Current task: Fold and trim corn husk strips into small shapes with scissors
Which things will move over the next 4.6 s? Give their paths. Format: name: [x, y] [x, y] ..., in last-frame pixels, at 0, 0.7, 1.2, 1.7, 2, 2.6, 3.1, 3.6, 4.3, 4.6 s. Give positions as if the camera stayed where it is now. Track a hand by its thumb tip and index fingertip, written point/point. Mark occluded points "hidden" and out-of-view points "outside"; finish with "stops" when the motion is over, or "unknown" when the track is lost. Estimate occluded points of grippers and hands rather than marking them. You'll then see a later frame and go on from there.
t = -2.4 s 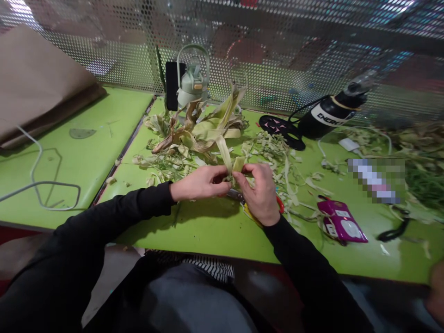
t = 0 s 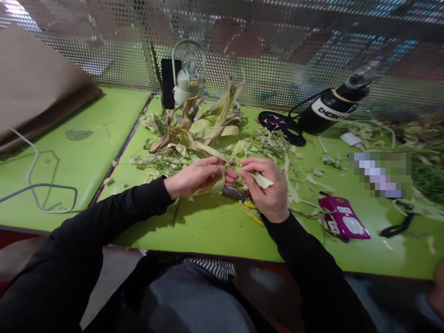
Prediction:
left hand: [223, 170]/[230, 169] [228, 173]/[225, 175] [227, 166]/[226, 161] [225, 164]/[222, 160] [226, 174]/[223, 175] [230, 168]/[228, 166] [237, 168]/[227, 170] [233, 178]/[227, 173] [232, 175]/[230, 176] [231, 179]/[229, 174]
right hand: [241, 173]/[241, 171] [226, 184]/[224, 183] [230, 172]/[234, 170] [235, 175]/[231, 171] [228, 176]/[227, 174] [235, 172]/[240, 174] [236, 170]/[238, 172] [234, 178]/[226, 170] [236, 172]/[236, 171] [234, 173]/[235, 174]

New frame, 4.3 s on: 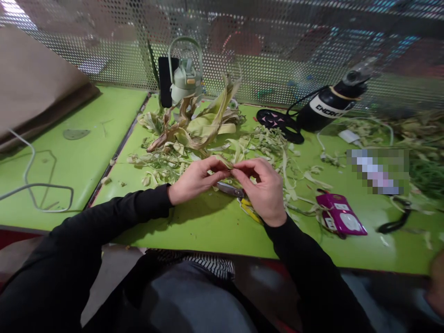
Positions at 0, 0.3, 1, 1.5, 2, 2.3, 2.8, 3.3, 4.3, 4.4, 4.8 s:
left hand: [229, 173]/[227, 173] [228, 177]/[226, 171] [238, 177]/[228, 176] [234, 181]/[229, 178] [233, 175]/[225, 175] [228, 178]/[226, 177] [229, 182]/[228, 177] [227, 182]/[224, 175] [229, 178]/[227, 170] stops
right hand: [233, 169]/[233, 169] [231, 171]/[232, 171] [238, 166]/[239, 166] [239, 168]/[233, 171] [235, 174]/[224, 167] [232, 176]/[227, 175] [236, 180]/[234, 185] [232, 179]/[230, 180] stops

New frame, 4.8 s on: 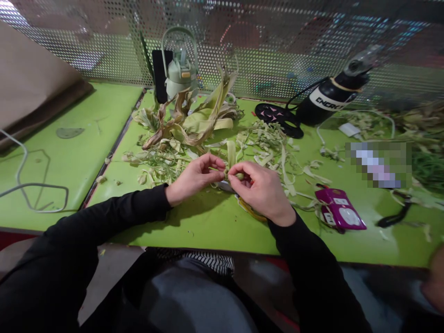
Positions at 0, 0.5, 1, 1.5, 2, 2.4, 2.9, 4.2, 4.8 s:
folded pale green corn husk strips: [229, 167] [227, 166] [228, 168] [229, 169] [229, 164] [228, 158] [227, 160] [215, 160] [216, 165]
left hand: [228, 176]/[223, 167] [223, 176]/[221, 164] [225, 174]/[222, 163] [229, 180]/[227, 167] [227, 168]/[219, 163] [225, 168]/[221, 161] [225, 171]/[217, 167] [225, 173]/[219, 168] [227, 179]/[212, 181]
right hand: [230, 175]/[230, 177] [229, 172]/[226, 174] [230, 174]/[228, 175] [231, 175]/[231, 171] [233, 168]/[235, 157] [233, 163]/[234, 163] [232, 166]/[231, 166] [218, 160]/[222, 161] [225, 159]/[228, 160]

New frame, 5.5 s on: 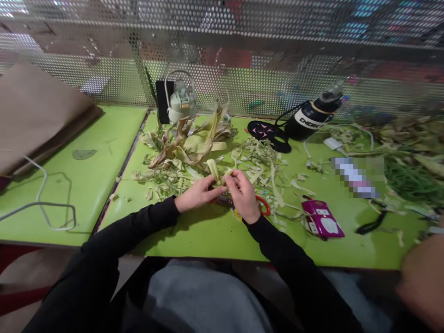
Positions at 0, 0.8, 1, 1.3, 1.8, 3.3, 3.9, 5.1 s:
folded pale green corn husk strips: [219, 179] [224, 181] [224, 179] [225, 180] [230, 176] [225, 178] [224, 175] [226, 190]
left hand: [230, 188]/[223, 188] [229, 188]/[224, 191] [228, 186]/[222, 191] [227, 188]/[219, 192] [234, 176]/[229, 190] [229, 172]/[219, 180] [226, 176]/[225, 174] [237, 194]/[226, 205]
right hand: [226, 175]/[227, 179] [229, 181]/[230, 181] [229, 181]/[230, 182] [231, 177]/[232, 181] [236, 170]/[237, 179] [232, 173]/[238, 185] [234, 169]/[224, 168] [223, 174]/[229, 180]

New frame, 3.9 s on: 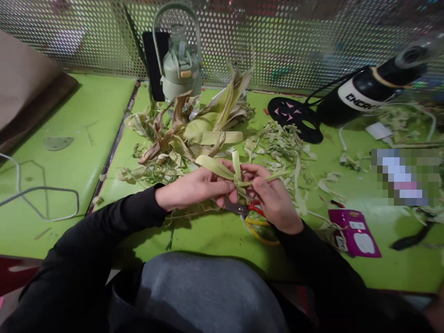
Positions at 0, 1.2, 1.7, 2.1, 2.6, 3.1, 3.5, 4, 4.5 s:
folded pale green corn husk strips: [237, 182] [239, 203] [238, 189] [241, 195] [247, 201] [240, 203] [241, 204] [241, 208] [239, 187]
left hand: [241, 186]/[239, 182] [254, 210]/[237, 220] [242, 181]/[240, 196] [247, 187]/[239, 212] [254, 198]/[250, 215] [252, 202]/[246, 214] [249, 205]/[245, 216] [247, 211]/[243, 221] [238, 183]/[245, 191]
right hand: [253, 176]/[237, 168] [236, 181]/[243, 188] [240, 177]/[248, 190] [249, 173]/[257, 191] [250, 182]/[256, 196] [244, 189]/[253, 211] [250, 175]/[253, 193] [235, 185]/[233, 197] unknown

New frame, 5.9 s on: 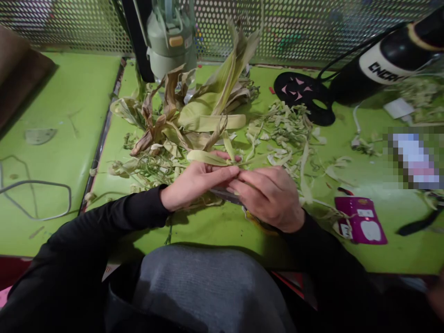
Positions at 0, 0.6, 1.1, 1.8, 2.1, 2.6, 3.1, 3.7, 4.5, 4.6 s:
folded pale green corn husk strips: [233, 164] [237, 176] [237, 176] [235, 182] [235, 186] [239, 175] [246, 178] [230, 197] [245, 179] [243, 170]
left hand: [240, 166]/[237, 162] [243, 177]/[240, 169] [241, 183]/[239, 177] [239, 182]/[239, 183] [235, 193]/[236, 192] [238, 180]/[246, 183] [246, 183]/[242, 175] [244, 213]/[217, 211] [251, 191]/[242, 180] [251, 181]/[242, 171]
right hand: [234, 188]/[225, 189] [221, 214]/[218, 211] [240, 184]/[247, 199] [249, 169]/[240, 165] [251, 178]/[240, 183] [266, 158]/[253, 166] [244, 192]/[255, 181] [242, 210]/[245, 221] [264, 186]/[260, 166] [254, 178]/[255, 155]

